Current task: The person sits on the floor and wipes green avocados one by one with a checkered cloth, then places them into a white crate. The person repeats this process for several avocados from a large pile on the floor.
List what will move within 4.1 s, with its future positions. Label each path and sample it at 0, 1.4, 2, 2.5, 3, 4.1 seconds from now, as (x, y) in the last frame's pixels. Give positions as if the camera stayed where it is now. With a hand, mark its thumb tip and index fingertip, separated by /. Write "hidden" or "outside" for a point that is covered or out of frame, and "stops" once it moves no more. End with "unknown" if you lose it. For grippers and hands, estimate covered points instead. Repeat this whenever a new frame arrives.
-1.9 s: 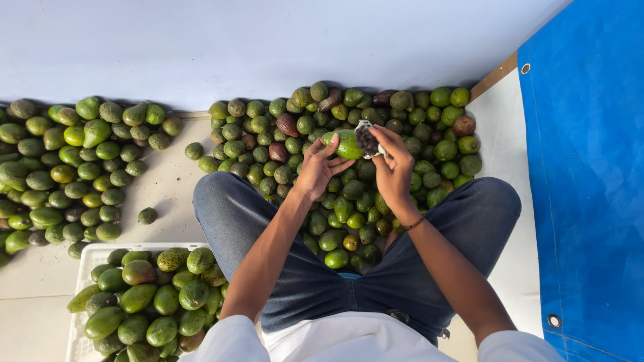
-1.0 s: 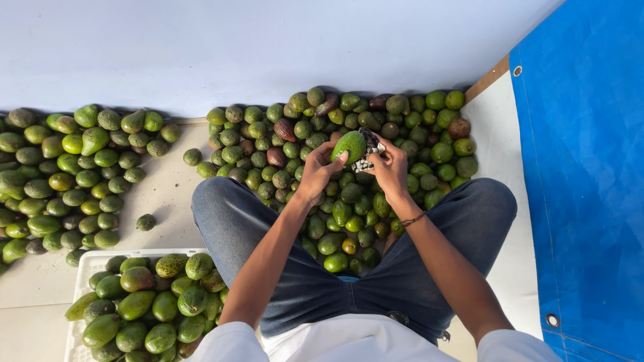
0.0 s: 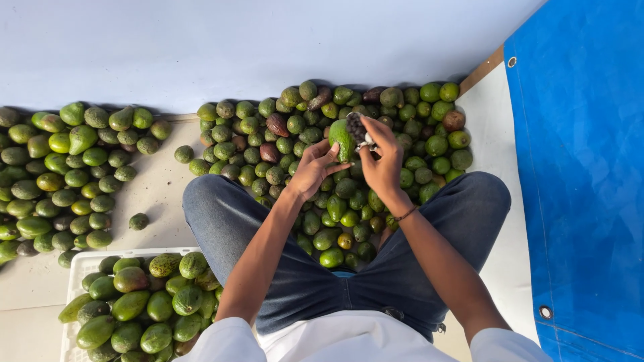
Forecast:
black and white checkered cloth: (359, 132) (369, 137) (354, 176) (385, 146) (391, 141) (415, 135)
elongated green avocado: (342, 140) (354, 151) (352, 147) (296, 143) (150, 235) (161, 294)
left hand: (340, 142)/(347, 140) (350, 158)/(352, 131) (349, 158)/(354, 132) (283, 143)/(280, 128) (133, 249)/(133, 239) (191, 190)/(176, 173)
right hand: (364, 145)/(358, 118) (374, 152)/(368, 125) (360, 159)/(353, 162) (394, 144)/(390, 142) (402, 144)/(390, 132) (427, 136)/(424, 133)

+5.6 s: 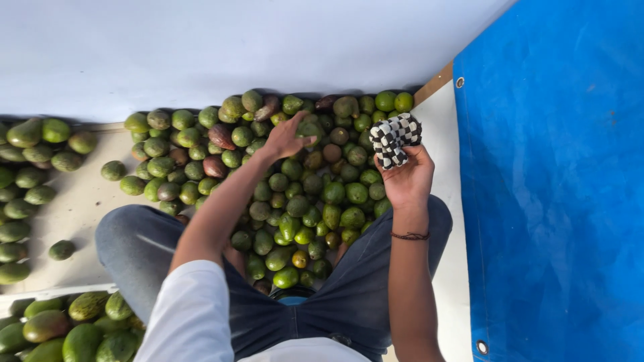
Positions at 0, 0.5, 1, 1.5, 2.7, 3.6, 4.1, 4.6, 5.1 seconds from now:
black and white checkered cloth: (394, 139) (314, 164) (290, 191) (290, 184) (295, 184) (294, 184) (290, 186) (294, 185) (293, 181)
roundish green avocado: (310, 128) (272, 185) (273, 196) (273, 191) (270, 192) (270, 186) (267, 186) (271, 183) (273, 184)
left hand: (317, 140)/(305, 115) (272, 186)/(276, 156) (274, 203)/(274, 178) (275, 194)/(276, 169) (263, 189)/(269, 167) (257, 188)/(265, 177) (252, 187)/(263, 181) (252, 185)/(266, 183) (262, 189)/(267, 173)
right hand: (403, 142)/(403, 139) (318, 172)/(314, 139) (299, 191)/(279, 180) (307, 190)/(280, 183) (298, 185)/(289, 174) (300, 186)/(288, 174) (296, 192)/(283, 181) (300, 186)/(287, 173) (300, 184)/(290, 170)

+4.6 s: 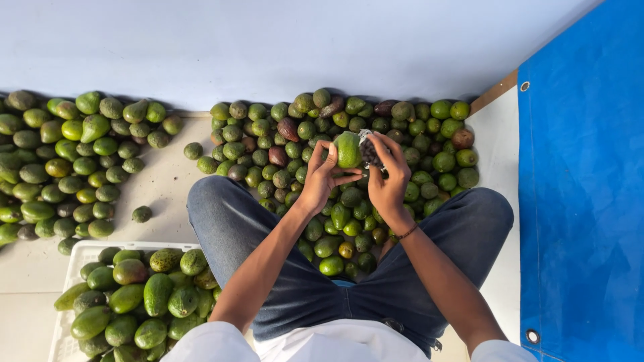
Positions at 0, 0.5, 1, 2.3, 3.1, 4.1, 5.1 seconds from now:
black and white checkered cloth: (369, 150) (368, 147) (368, 150) (373, 150) (373, 148) (374, 152) (354, 151)
left hand: (332, 147)/(341, 151) (340, 151)/(342, 143) (336, 145)/(340, 133) (347, 154)/(344, 143) (346, 155)/(343, 145) (345, 150)/(338, 150) (338, 144)/(344, 153)
right hand: (373, 153)/(366, 138) (373, 152)/(368, 136) (376, 158)/(365, 141) (380, 154)/(370, 139) (379, 149)/(367, 134) (379, 153)/(370, 139) (373, 169)/(342, 157)

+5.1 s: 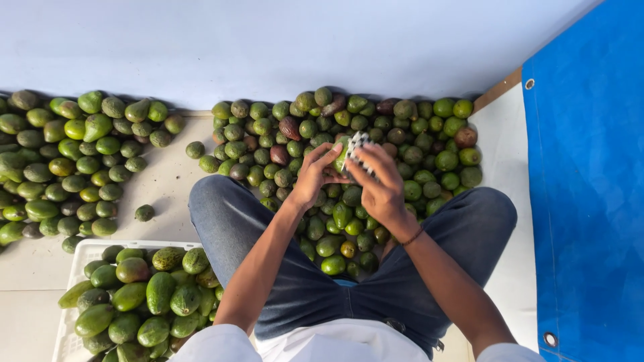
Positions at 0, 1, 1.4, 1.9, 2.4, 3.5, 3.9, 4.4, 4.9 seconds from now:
black and white checkered cloth: (357, 153) (363, 142) (375, 147) (377, 152) (368, 154) (370, 156) (371, 153) stops
right hand: (376, 171)/(345, 158) (377, 158)/(353, 143) (382, 154)/(370, 137) (380, 160)/(376, 142) (373, 163)/(368, 140) (376, 164)/(373, 139) (372, 168)/(373, 135) (377, 164)/(373, 135) (380, 160)/(370, 135)

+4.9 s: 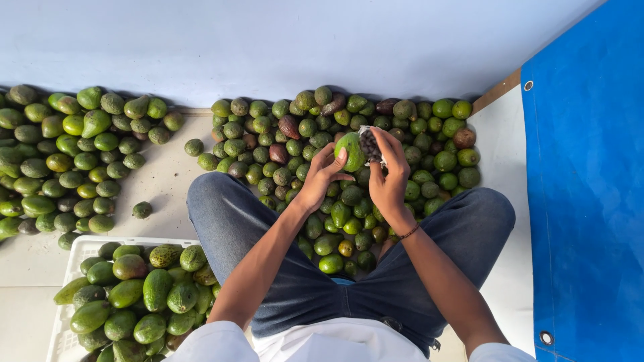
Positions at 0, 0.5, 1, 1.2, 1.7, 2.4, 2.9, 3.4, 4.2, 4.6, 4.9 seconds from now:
black and white checkered cloth: (370, 145) (362, 147) (373, 145) (365, 146) (370, 147) (362, 147) (368, 149) (374, 146) (363, 154) (371, 149) (360, 154)
roundish green avocado: (350, 152) (340, 143) (354, 156) (352, 158) (348, 150) (342, 151) (345, 154) (356, 158) (340, 145) (352, 156) (340, 156)
left hand: (347, 145)/(356, 150) (339, 144)/(343, 144) (363, 167)/(357, 146) (363, 167)/(357, 145) (352, 154)/(344, 139) (361, 162)/(346, 135) (355, 157)/(348, 141) (354, 158)/(356, 135) (334, 141)/(338, 137) (342, 145)/(351, 144) (337, 146)/(344, 146)
right hand: (380, 156)/(370, 130) (372, 160)/(360, 140) (385, 152)/(366, 134) (382, 156)/(358, 142) (375, 156)/(367, 129) (374, 161)/(360, 137) (373, 160)/(368, 133) (378, 160)/(376, 130) (372, 167)/(362, 141) (376, 162)/(374, 132) (369, 167)/(361, 140)

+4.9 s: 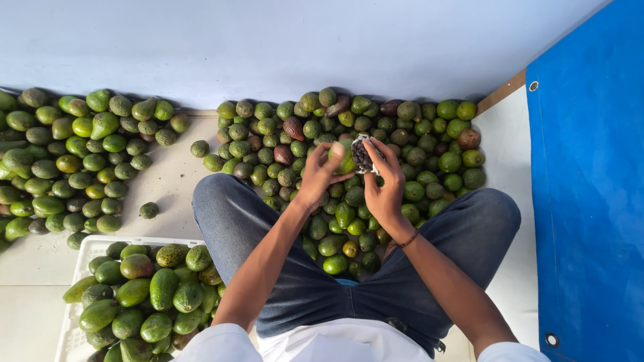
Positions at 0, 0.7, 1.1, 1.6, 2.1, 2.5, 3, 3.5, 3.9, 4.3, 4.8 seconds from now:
black and white checkered cloth: (363, 155) (366, 153) (362, 158) (353, 163) (362, 151) (369, 149) (356, 148) (368, 185) stops
roundish green avocado: (343, 157) (347, 158) (343, 161) (336, 152) (343, 155) (349, 154) (350, 157) (323, 143) (153, 223) (98, 335) (131, 314)
left hand: (340, 146)/(347, 147) (337, 140)/(353, 147) (328, 137)/(345, 145) (325, 133)/(341, 141) (345, 147)/(340, 145) (358, 162)/(348, 135) (360, 171)/(349, 136) (321, 144)/(314, 126) (135, 229)/(144, 223) (86, 334)/(93, 340) (138, 309)/(117, 300)
right hand: (372, 167)/(363, 141) (375, 164)/(363, 138) (374, 169)/(363, 141) (366, 177)/(349, 154) (376, 162)/(362, 140) (381, 159)/(367, 137) (376, 160)/(352, 144) (375, 186)/(357, 170) (382, 185)/(364, 169) stops

